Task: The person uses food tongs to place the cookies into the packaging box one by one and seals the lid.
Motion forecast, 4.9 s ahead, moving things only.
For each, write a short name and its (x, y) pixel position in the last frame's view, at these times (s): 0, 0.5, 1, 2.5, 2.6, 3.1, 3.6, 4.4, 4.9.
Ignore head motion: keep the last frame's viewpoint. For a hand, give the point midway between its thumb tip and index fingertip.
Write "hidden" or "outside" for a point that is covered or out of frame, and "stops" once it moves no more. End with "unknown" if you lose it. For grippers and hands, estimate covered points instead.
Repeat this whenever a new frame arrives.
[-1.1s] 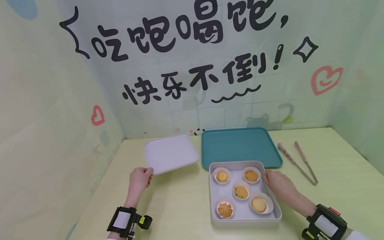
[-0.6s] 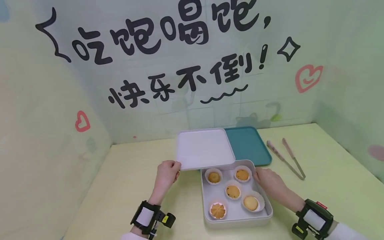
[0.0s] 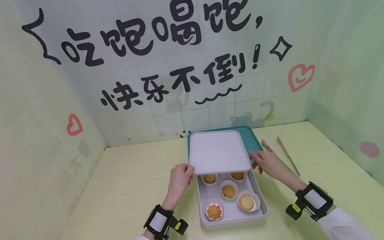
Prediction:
white square box lid: (219, 152) (220, 155) (222, 157) (225, 176) (226, 179) (228, 187) stops
left hand: (189, 171) (190, 173) (192, 161) (194, 168) (195, 170) (198, 181) stops
right hand: (244, 157) (240, 152) (241, 152) (240, 165) (240, 167) (241, 174) stops

